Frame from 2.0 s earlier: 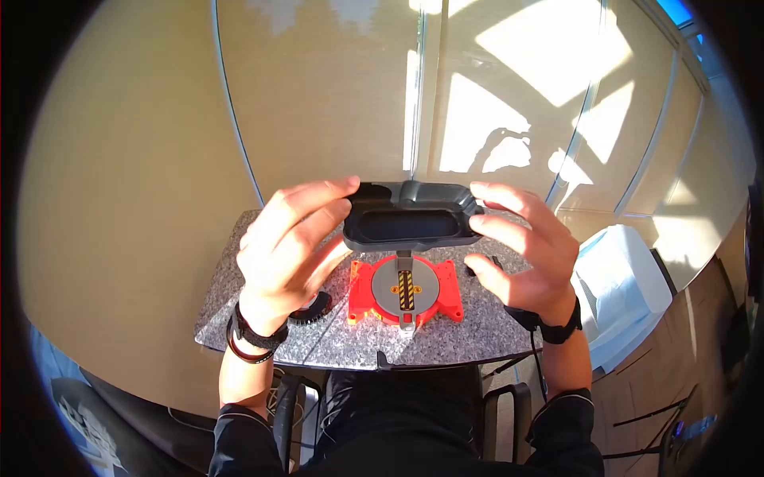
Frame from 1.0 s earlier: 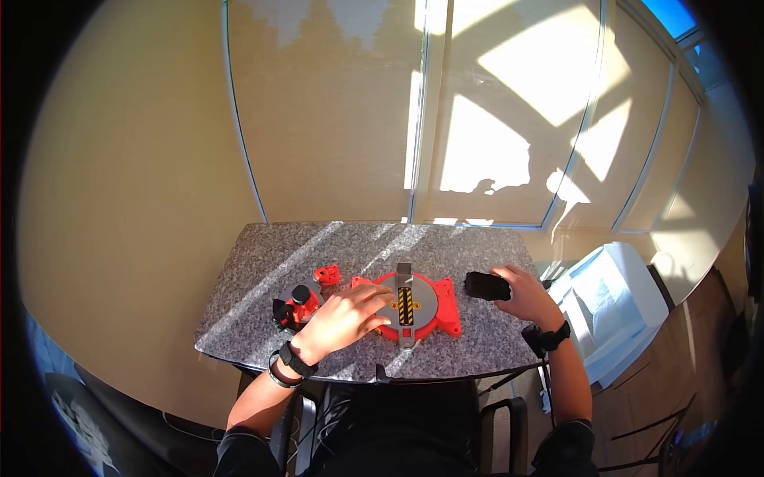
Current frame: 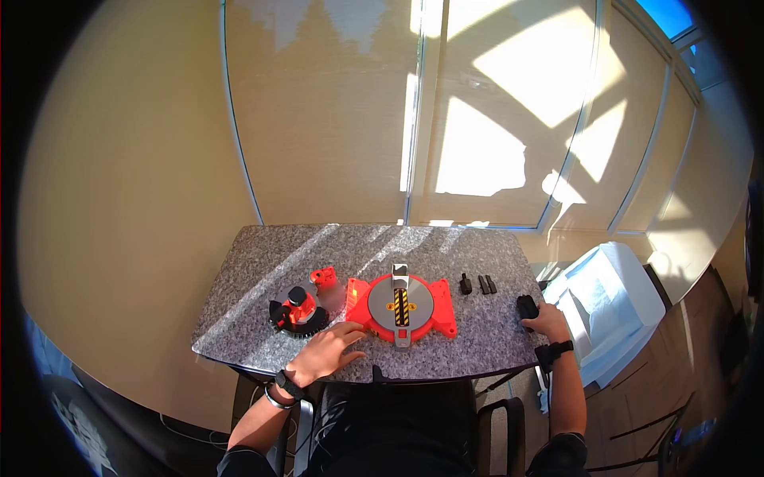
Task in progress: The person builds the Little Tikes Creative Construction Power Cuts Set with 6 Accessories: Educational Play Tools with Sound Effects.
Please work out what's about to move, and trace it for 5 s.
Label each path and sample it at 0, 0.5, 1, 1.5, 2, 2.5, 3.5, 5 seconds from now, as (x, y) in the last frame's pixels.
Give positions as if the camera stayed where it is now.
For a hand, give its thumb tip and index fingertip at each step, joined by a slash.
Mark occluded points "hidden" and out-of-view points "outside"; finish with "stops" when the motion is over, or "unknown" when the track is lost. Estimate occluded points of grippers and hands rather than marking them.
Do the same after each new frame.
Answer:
black screw knob: (466, 285) (466, 285) (466, 285) (465, 290) (462, 302) (456, 300) (459, 280) (451, 341)
left hand: (364, 353)/(363, 334) (362, 348)/(362, 328) (361, 329)/(357, 297) (359, 330)/(357, 298) (357, 336)/(358, 301) (349, 343)/(359, 308) (370, 352)/(370, 318) (387, 333)/(366, 299)
right hand: (522, 322)/(538, 312) (507, 306)/(521, 287) (465, 296)/(466, 275) (462, 296)/(461, 285) (460, 306)/(459, 294) (456, 304)/(452, 293) (458, 285)/(454, 273) (451, 347)/(453, 332)

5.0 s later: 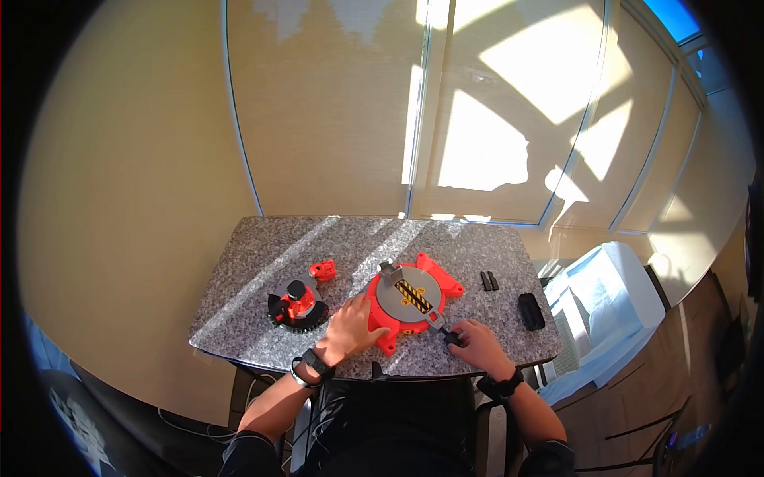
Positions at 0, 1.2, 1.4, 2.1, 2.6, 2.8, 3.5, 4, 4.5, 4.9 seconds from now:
left hand: (388, 329)/(366, 294) (394, 336)/(366, 304) (393, 336)/(365, 304) (394, 335)/(366, 306) (391, 345)/(388, 323) (391, 350)/(393, 327) stops

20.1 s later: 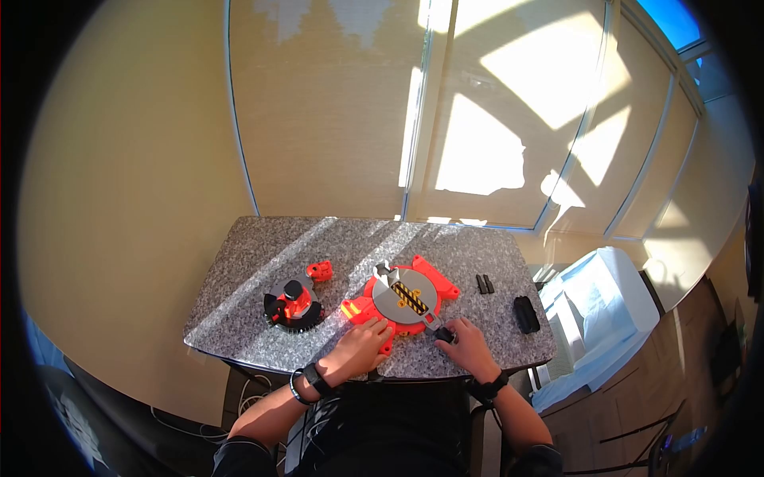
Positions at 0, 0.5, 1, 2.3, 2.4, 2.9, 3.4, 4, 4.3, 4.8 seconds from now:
black screw knob: (444, 335) (444, 335) (443, 337) (417, 355) (412, 356) (402, 358) stops
left hand: (386, 354)/(391, 325) (385, 355)/(391, 326) (389, 350)/(390, 327) (361, 327)/(370, 319) (358, 323)/(367, 317) (353, 319)/(361, 311) (354, 320)/(362, 310) (359, 329)/(361, 308) (361, 332)/(363, 307) (362, 335)/(364, 307)
right hand: (438, 339)/(447, 326) (441, 334)/(446, 328) (444, 322)/(449, 320) (444, 318)/(450, 302) (443, 320)/(450, 304) (440, 325)/(449, 310) (438, 323)/(448, 307) (472, 287)/(473, 284) (488, 281)/(492, 274) (492, 285)/(494, 278)

